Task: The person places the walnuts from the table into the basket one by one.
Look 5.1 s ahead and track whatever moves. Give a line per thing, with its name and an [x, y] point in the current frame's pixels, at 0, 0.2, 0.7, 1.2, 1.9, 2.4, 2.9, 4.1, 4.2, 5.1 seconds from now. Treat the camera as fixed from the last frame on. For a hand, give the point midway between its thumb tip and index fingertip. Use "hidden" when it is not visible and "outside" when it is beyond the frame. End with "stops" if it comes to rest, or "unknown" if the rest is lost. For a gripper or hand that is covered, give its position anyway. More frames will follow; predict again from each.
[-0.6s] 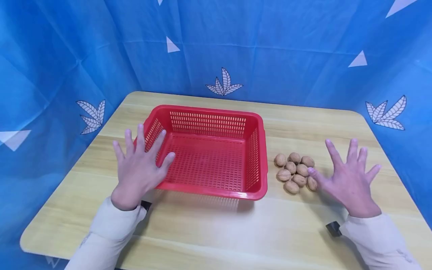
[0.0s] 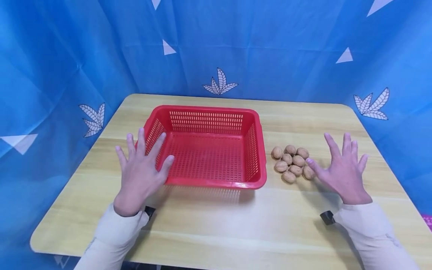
light brown walnut: [309, 173] [309, 173] [309, 173] [309, 173] [310, 169] [309, 157] [305, 143] [278, 122] [274, 122] [251, 119]
left hand: [164, 145] [159, 147] [144, 160] [152, 180] [151, 179] [150, 177] [151, 178] [151, 176] [150, 176] [152, 171]
right hand: [318, 147] [329, 144] [319, 149] [307, 164] [305, 161] [304, 154] [301, 142] [272, 121] [269, 121] [246, 118]

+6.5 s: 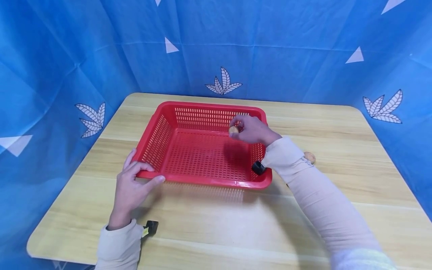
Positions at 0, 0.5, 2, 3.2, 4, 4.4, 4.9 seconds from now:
light brown walnut: [234, 131] [214, 172] stops
right hand: [228, 133] [230, 130] [289, 130] [304, 145] [309, 151] stops

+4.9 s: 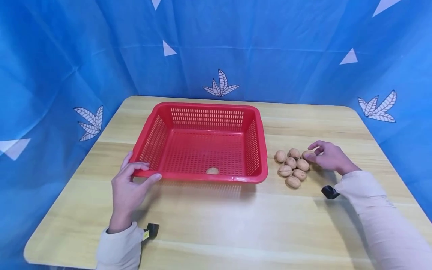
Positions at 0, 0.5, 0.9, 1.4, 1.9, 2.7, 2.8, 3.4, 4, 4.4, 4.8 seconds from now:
light brown walnut: [308, 155] [308, 150] [307, 144] [305, 140] [302, 136] [291, 128] [289, 127] [275, 126] [264, 125] [259, 125] [253, 125]
right hand: [304, 153] [303, 147] [302, 142] [300, 137] [296, 132] [285, 126] [283, 125] [269, 124] [258, 123] [253, 122] [247, 121]

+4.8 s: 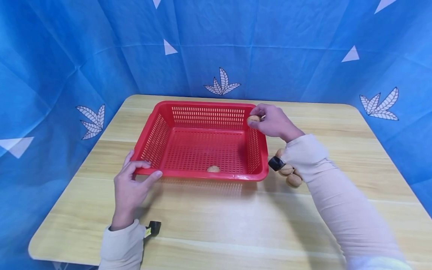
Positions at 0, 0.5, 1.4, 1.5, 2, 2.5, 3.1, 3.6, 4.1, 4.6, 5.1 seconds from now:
light brown walnut: [253, 121] [241, 123] [234, 125] [234, 125] [238, 162] stops
light brown walnut: [295, 152] [295, 152] [295, 152] [295, 152] [295, 152] [295, 152] [295, 152] [295, 152] [298, 151] [300, 145] [301, 139]
right hand: [247, 119] [236, 122] [228, 124] [227, 125] [233, 123] [266, 122] [291, 137] [294, 144] [293, 148] [294, 141] [295, 135]

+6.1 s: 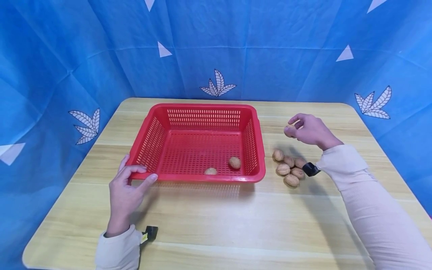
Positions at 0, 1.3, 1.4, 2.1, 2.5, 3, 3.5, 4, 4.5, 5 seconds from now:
light brown walnut: [290, 131] [273, 125] [272, 124] [265, 122] [259, 122] [251, 122] [243, 122] [236, 123] [229, 127] [213, 164]
right hand: [284, 127] [268, 121] [267, 121] [259, 119] [254, 120] [246, 120] [238, 121] [229, 123] [223, 126] [223, 125]

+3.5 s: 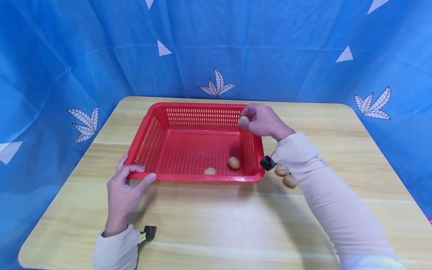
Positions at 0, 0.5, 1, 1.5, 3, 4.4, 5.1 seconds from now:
light brown walnut: [243, 121] [236, 123] [229, 126] [213, 164] stops
right hand: [238, 121] [229, 123] [223, 126] [223, 125] [278, 127] [272, 151] [275, 146]

